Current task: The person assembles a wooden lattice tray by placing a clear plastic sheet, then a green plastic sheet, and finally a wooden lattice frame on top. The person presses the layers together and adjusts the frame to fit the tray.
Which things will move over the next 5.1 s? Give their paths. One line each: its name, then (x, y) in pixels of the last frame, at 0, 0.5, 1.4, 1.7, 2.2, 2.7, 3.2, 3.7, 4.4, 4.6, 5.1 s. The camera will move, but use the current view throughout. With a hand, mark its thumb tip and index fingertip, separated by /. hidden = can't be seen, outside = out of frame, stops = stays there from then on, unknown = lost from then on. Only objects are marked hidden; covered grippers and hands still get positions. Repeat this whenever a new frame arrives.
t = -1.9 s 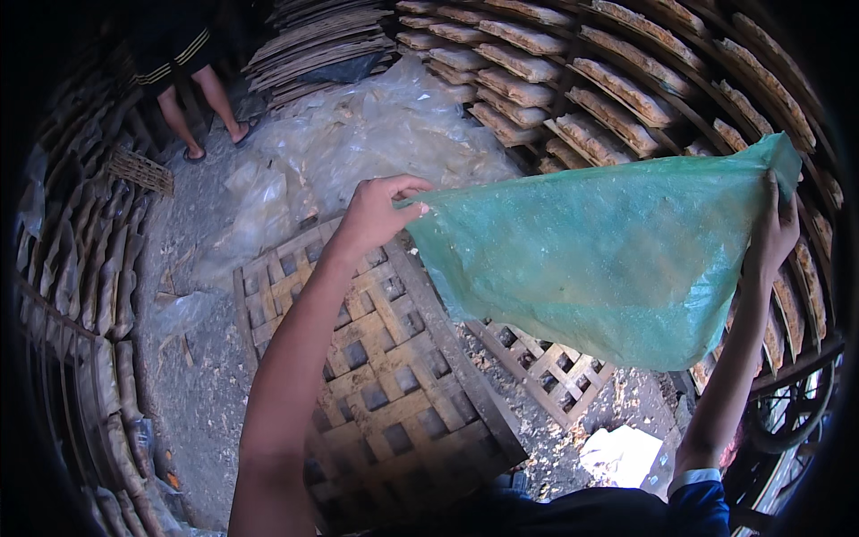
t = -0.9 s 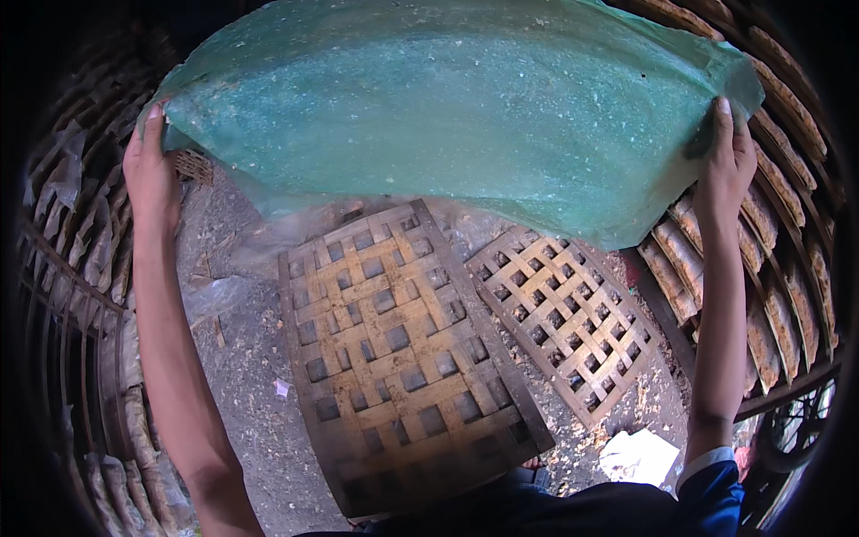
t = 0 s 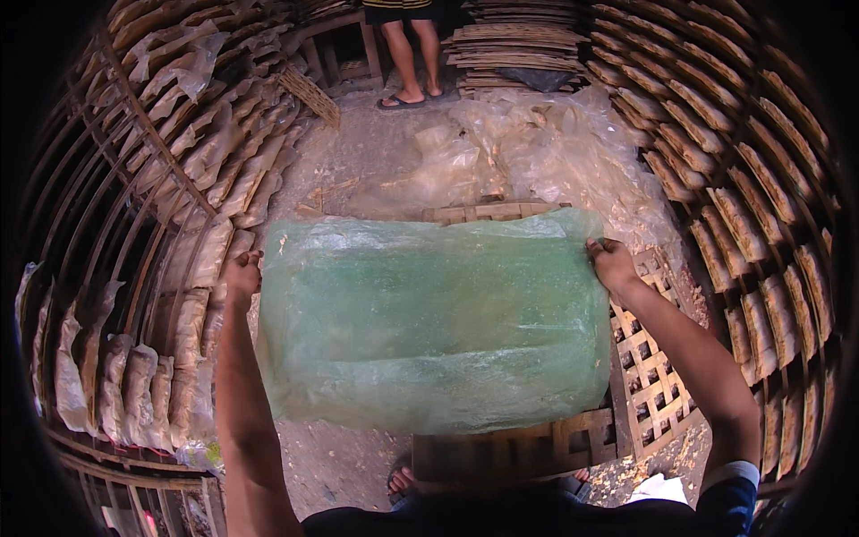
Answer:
green plastic sheet: (432, 320) (481, 341) (519, 321) (527, 320) (516, 311) (524, 296) (527, 326) (514, 336) stops
woven wooden lattice tray: (651, 360) (651, 360) (651, 360) (651, 360) (651, 360) (651, 360) (651, 360) (651, 360) (670, 324) (703, 300) (680, 323)
left hand: (258, 251)/(262, 259) (347, 305)/(348, 281) (415, 251)/(402, 235) (415, 242)/(402, 235) (396, 225)/(390, 229) (522, 159)/(520, 145) (472, 215)/(468, 194) (369, 235)/(357, 238) (339, 277)/(336, 275) (343, 278)/(341, 276) (351, 284)/(350, 283)
right hand: (588, 239)/(588, 247) (584, 268)/(585, 271) (630, 255)/(627, 259) (629, 249)/(625, 257) (640, 262)/(630, 265) (618, 434)/(610, 432) (618, 509)/(609, 501) (651, 339)/(649, 334) (609, 378)/(633, 360) (669, 338)/(681, 318) (714, 328)/(718, 323)

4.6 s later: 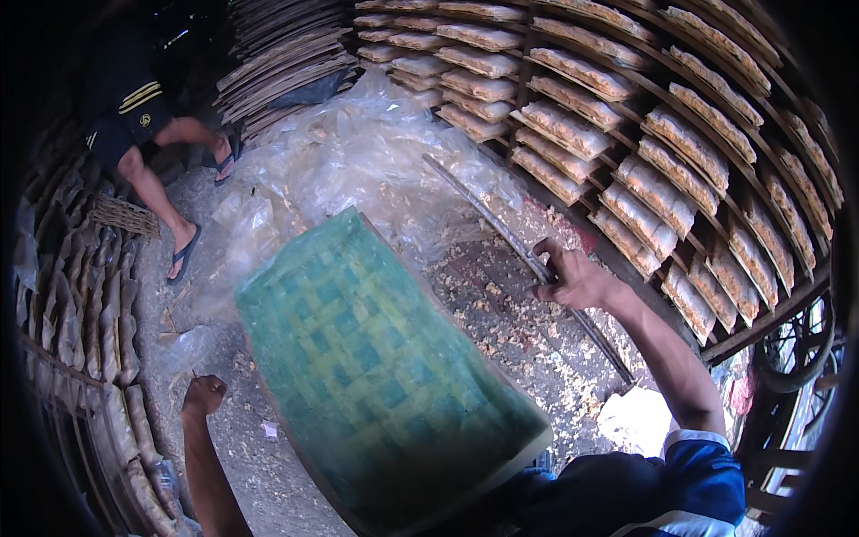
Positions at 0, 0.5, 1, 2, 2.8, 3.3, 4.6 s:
woven wooden lattice tray: (526, 258) (535, 270) (522, 230) (615, 207) (612, 215) (601, 227) (601, 187)
left hand: (223, 388)/(222, 386) (232, 388)/(232, 388) (229, 384)/(229, 382) (261, 267)/(264, 241) (271, 284)/(273, 260) (273, 261)/(274, 225) (516, 170)/(493, 138)
right hand: (535, 288)/(540, 259) (589, 243)/(592, 234) (577, 209)/(593, 203) (665, 244)/(658, 248) (643, 298)/(651, 291) (624, 326)/(625, 322) (596, 347)/(602, 339)

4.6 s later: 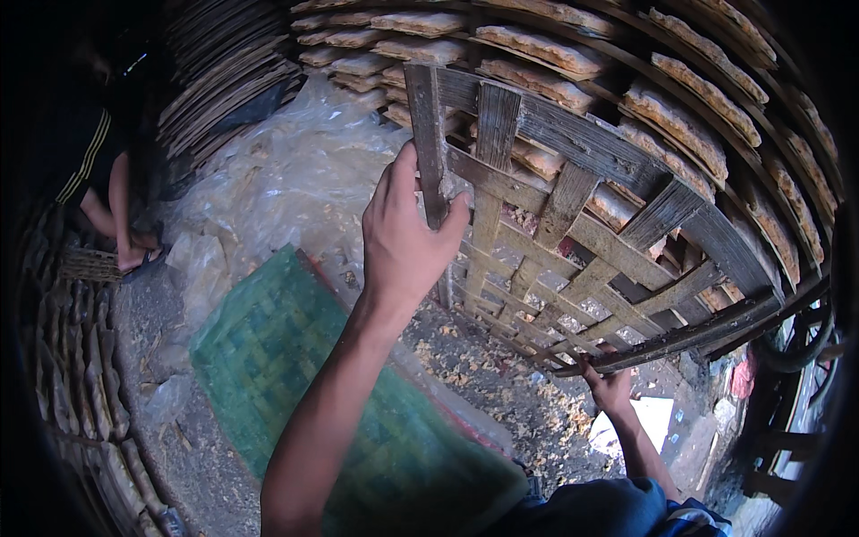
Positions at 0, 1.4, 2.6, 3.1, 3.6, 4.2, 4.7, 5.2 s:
woven wooden lattice tray: (570, 242) (574, 240) (569, 239) (567, 238) (568, 230) (578, 224) (567, 236) (576, 225)
left hand: (460, 191)/(425, 152) (418, 226)/(400, 209) (446, 259)/(444, 237) (416, 282)/(419, 256) (452, 247)/(434, 237) (456, 249)/(441, 228) (450, 255)/(440, 229) (460, 238)/(440, 218)

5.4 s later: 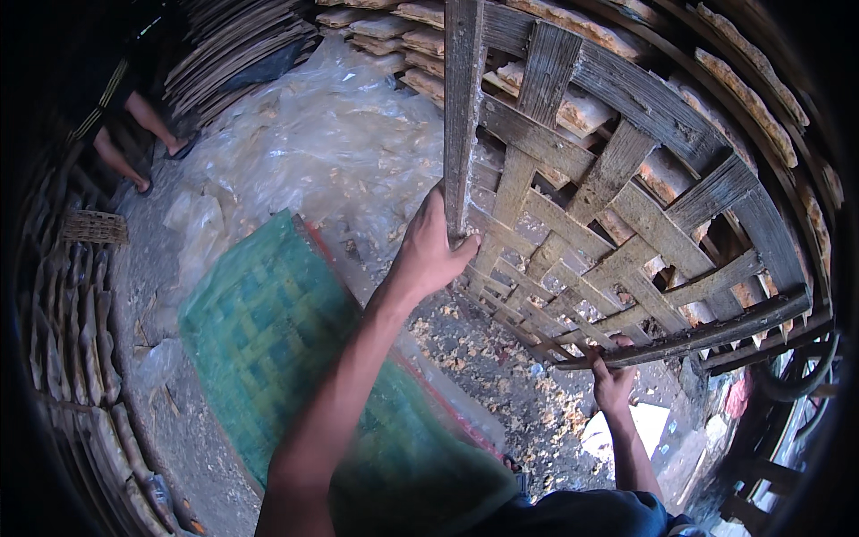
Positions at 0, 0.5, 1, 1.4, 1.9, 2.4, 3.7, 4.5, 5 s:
woven wooden lattice tray: (601, 215) (594, 217) (599, 211) (601, 212) (604, 211) (590, 219) (590, 223) (575, 156) (306, 309)
left hand: (469, 229)/(454, 190) (465, 206)/(446, 195) (461, 224)/(440, 196) (461, 228)/(442, 204) (467, 228)/(443, 201) (455, 258)/(449, 236) (450, 305)/(452, 279) (428, 237)/(423, 220) (138, 339)/(166, 332)
right hand: (591, 354)/(609, 339) (590, 356)/(607, 339) (590, 355)/(608, 340) (589, 354)/(606, 341) (589, 357)/(607, 342) (588, 357)/(604, 344) (601, 355)/(608, 346) (712, 262)/(713, 238) (442, 289)/(427, 276)

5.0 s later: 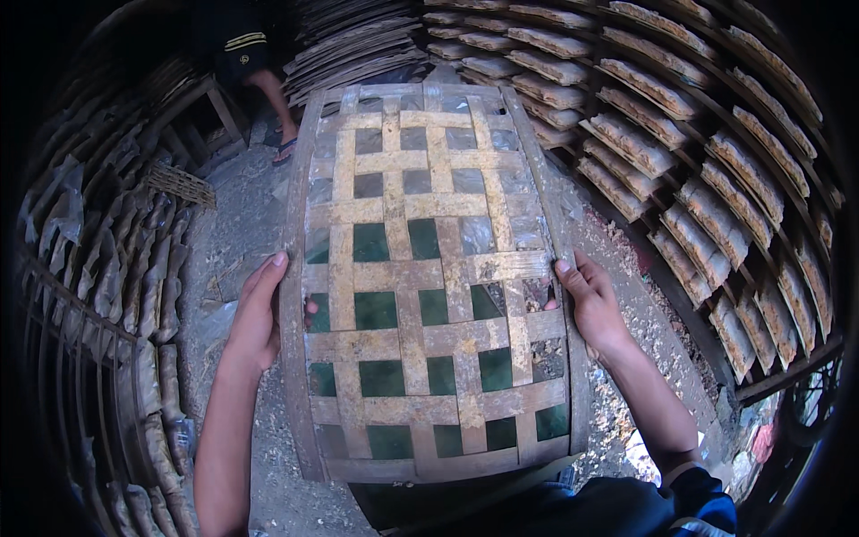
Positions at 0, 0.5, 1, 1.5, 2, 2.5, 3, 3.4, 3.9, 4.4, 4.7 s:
woven wooden lattice tray: (432, 275) (421, 357) stops
clear plastic sheet: hidden hidden hidden hidden (520, 216) (504, 214) (565, 172) (612, 218) (618, 206) (611, 211) (545, 154)
left hand: (283, 252)/(307, 258) (330, 367)/(325, 381) (293, 351)/(293, 363) (354, 337)/(344, 297) (415, 368)/(408, 320) (417, 367)/(408, 320) (415, 346)/(407, 303) (458, 275)/(450, 232) (577, 271)/(577, 216) (529, 212)/(533, 200) (454, 135)/(440, 134)
right hand: (562, 257)/(547, 252) (514, 321)/(510, 307) (554, 284)/(547, 271) (603, 310)/(602, 289) (544, 245)/(539, 227) (546, 203)/(547, 203) (627, 126)/(628, 122) (631, 143)/(627, 142) (633, 127)/(631, 123) (660, 137)/(659, 135) (654, 132)/(651, 135)

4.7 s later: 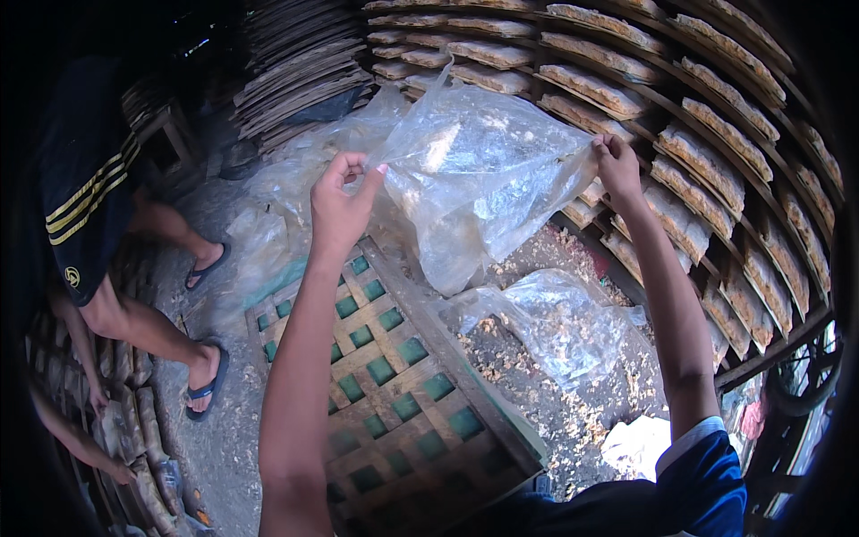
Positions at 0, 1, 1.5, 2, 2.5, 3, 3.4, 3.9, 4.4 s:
clear plastic sheet: (476, 175) (472, 169) (309, 274) (363, 390) (367, 402) (370, 397) (375, 394) (367, 396) (373, 391)
left hand: (379, 168)/(367, 168) (354, 174)/(349, 183) (206, 335)/(199, 318) (274, 455)/(275, 448) (338, 508)/(327, 482) (302, 454)/(273, 432) (300, 423)/(276, 410) (292, 425)/(258, 399) (317, 436)/(298, 398)
right hand: (595, 136)/(593, 139) (615, 58)/(616, 37) (457, 325)/(442, 324) (498, 456)/(486, 459) (458, 463)/(435, 440) (350, 497)/(325, 454) (366, 497)/(341, 479) (387, 491)/(367, 490) (487, 264)/(481, 243)

